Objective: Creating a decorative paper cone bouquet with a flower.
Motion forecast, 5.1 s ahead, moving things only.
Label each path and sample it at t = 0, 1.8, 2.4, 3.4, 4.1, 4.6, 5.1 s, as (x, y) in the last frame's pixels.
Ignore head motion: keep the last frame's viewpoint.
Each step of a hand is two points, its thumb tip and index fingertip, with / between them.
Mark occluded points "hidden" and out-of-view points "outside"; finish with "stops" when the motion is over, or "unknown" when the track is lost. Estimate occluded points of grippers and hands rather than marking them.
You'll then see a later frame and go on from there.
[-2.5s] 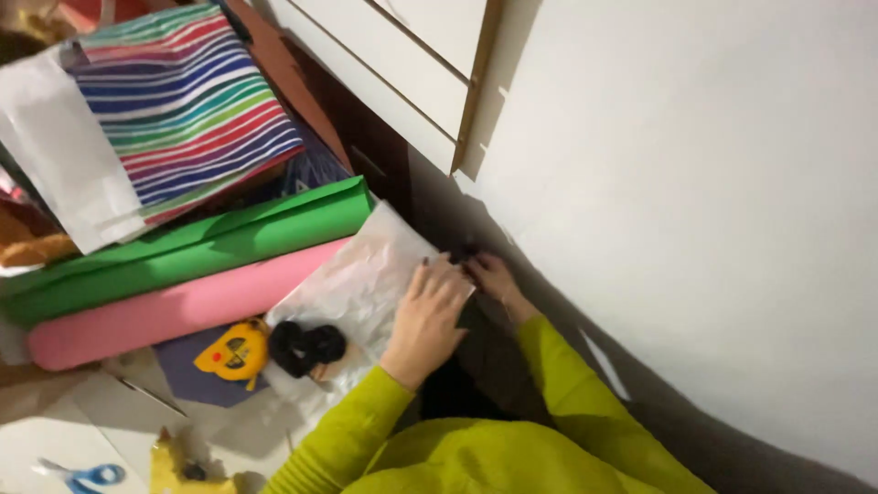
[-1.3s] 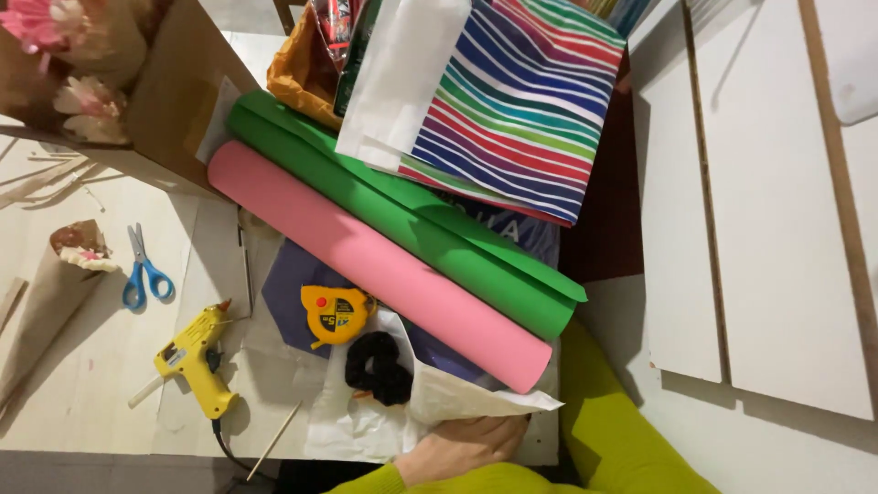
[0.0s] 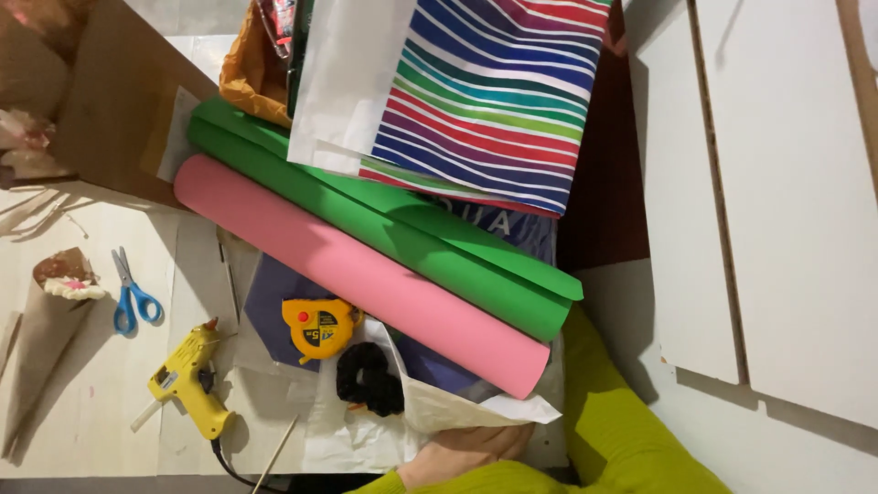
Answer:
left hand: (500, 446)/(525, 418) outside outside outside outside outside outside

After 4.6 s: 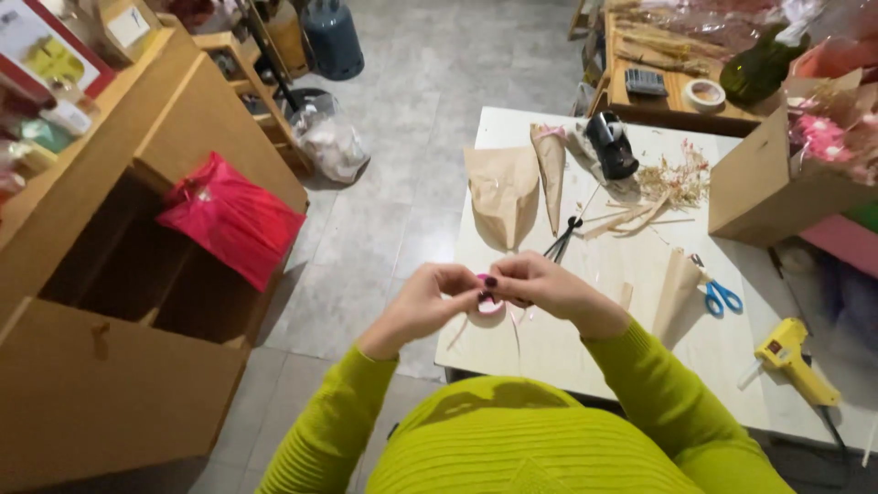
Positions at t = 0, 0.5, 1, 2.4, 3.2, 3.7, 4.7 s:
thin pale pink ribbon: (486, 291) (503, 299) (500, 280) (494, 287) stops
left hand: (481, 296)/(485, 295) (494, 296)/(496, 299) (484, 282)/(493, 277) (485, 285)/(497, 274) (462, 274)/(474, 278) (466, 279)/(476, 279) (471, 284)/(478, 275)
right hand: (493, 284)/(501, 299) (514, 292)/(514, 301) (511, 277)/(509, 284) (504, 286)/(502, 288) (508, 295)/(503, 300) (510, 279)/(504, 274) (508, 285)/(503, 275)

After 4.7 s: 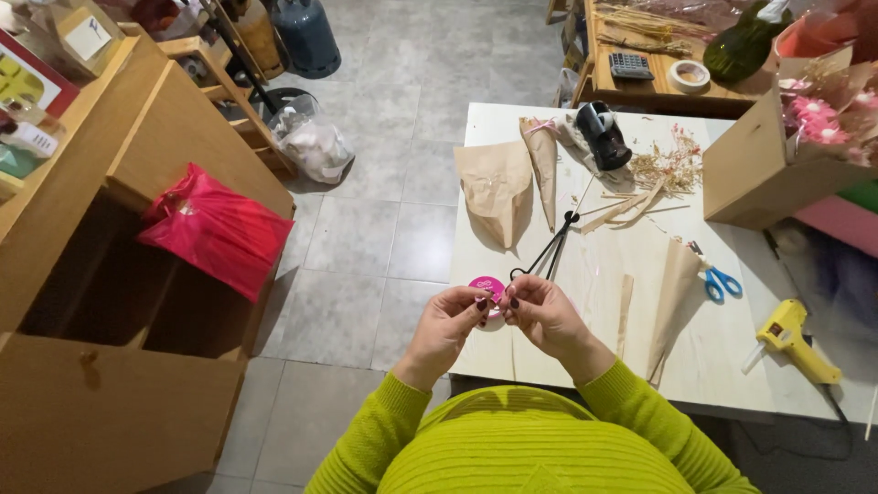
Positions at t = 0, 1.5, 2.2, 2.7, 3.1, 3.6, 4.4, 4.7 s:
thin pale pink ribbon: (498, 302) (499, 300) (498, 299) (502, 307) (502, 307) (500, 320) (495, 312) (495, 312)
left hand: (481, 304)/(487, 295) (483, 306)/(486, 296) (487, 304)/(489, 289) (496, 311)/(491, 292) (498, 311)/(486, 288) (488, 325)/(499, 304) (486, 311)/(482, 285) (477, 309)/(483, 300)
right hand: (518, 302)/(512, 291) (519, 297)/(513, 290) (509, 298)/(502, 294) (511, 315)/(500, 307) (510, 311)/(500, 307) (508, 324)/(504, 317) (506, 315)/(501, 308) (510, 311)/(503, 305)

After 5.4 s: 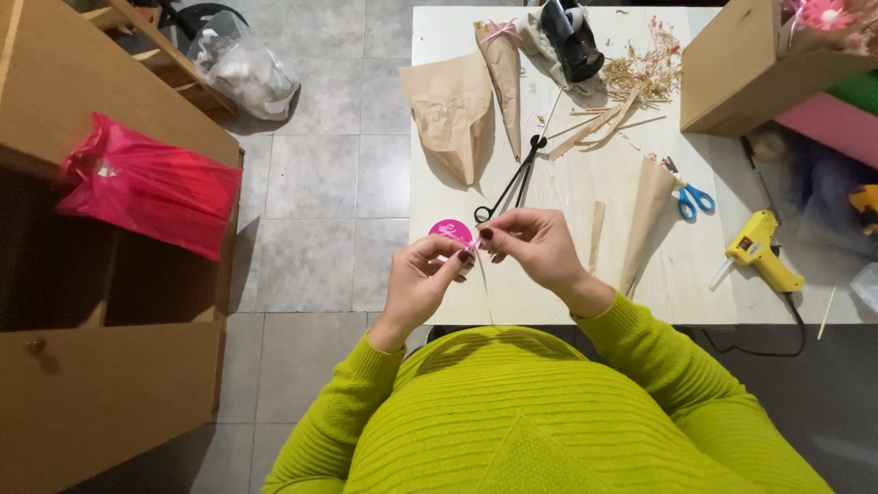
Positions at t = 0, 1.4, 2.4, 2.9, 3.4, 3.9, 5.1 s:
left hand: (462, 254)/(468, 251) (462, 260)/(452, 248) (457, 268)/(457, 263) (471, 256)/(470, 243) (461, 263)/(464, 260) (461, 260)/(453, 239) (460, 244)/(460, 239)
right hand: (490, 234)/(482, 229) (486, 239)/(472, 252) (490, 248)/(483, 250) (484, 252)/(475, 252) (485, 260)/(476, 260) (484, 253)/(476, 256) (482, 243)/(472, 243)

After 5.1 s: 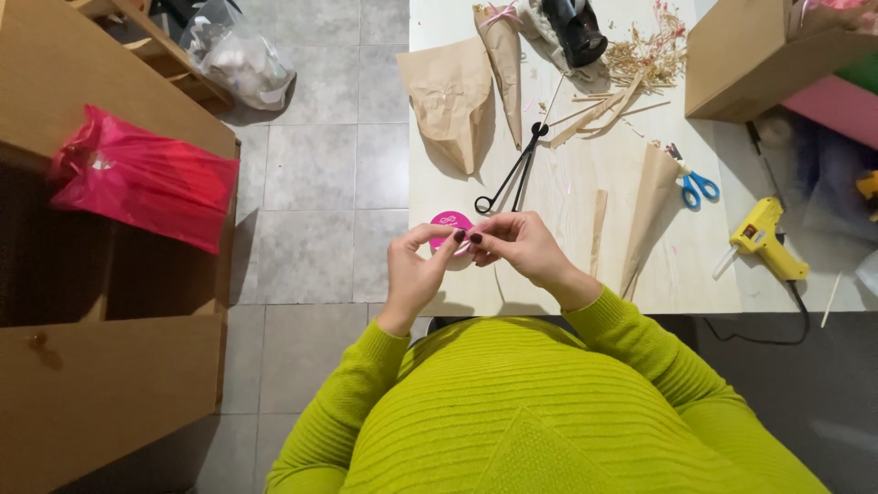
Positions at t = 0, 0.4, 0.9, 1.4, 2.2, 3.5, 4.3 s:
thin pale pink ribbon: (468, 237) (470, 236) (473, 233) (469, 244) (461, 241) (451, 243) (457, 253)
left hand: (457, 236)/(456, 230) (455, 236)/(457, 229) (457, 238)/(459, 235) (459, 253)/(464, 244) (445, 245)/(451, 243) (440, 245)/(443, 245) (443, 260)/(445, 258)
right hand: (479, 234)/(469, 234) (486, 230)/(472, 226) (489, 222)/(483, 226) (472, 236)/(473, 240) (469, 258)/(464, 251) (457, 259)/(455, 254) (470, 240)/(466, 246)

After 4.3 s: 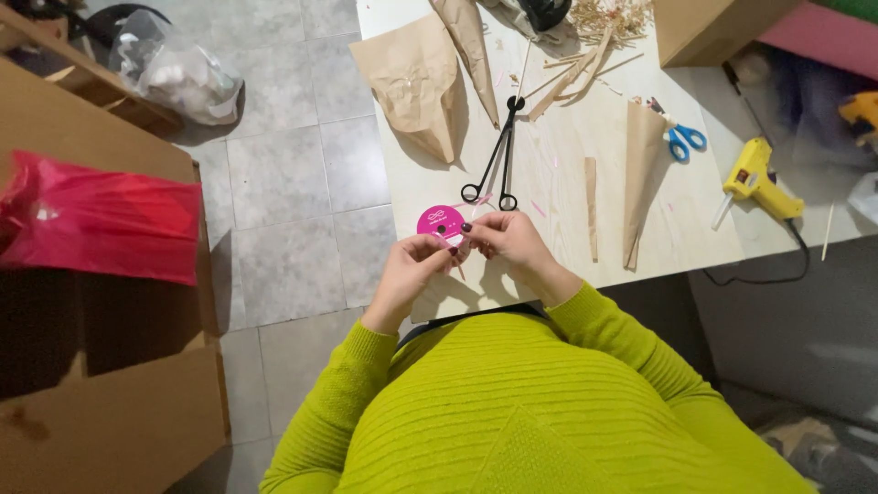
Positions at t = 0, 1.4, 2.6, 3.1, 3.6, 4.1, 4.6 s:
thin pale pink ribbon: (461, 244) (454, 218) (478, 240) (481, 237) (475, 218) (459, 222) (447, 220)
black wick trimmer scissors: (501, 154) (517, 152) (468, 199) (477, 194) (468, 183) (447, 198) (445, 199)
left hand: (449, 254)/(451, 252) (423, 234)/(424, 229) (462, 232)/(463, 228) (474, 231)/(473, 224) (461, 220)/(461, 211) (433, 220)/(447, 214) (473, 232)/(462, 211)
right hand: (471, 229)/(468, 235) (559, 206)/(552, 204) (506, 234)/(513, 219) (512, 231)/(523, 224) (503, 219)/(509, 218) (493, 229)/(506, 222) (492, 228)/(505, 223)

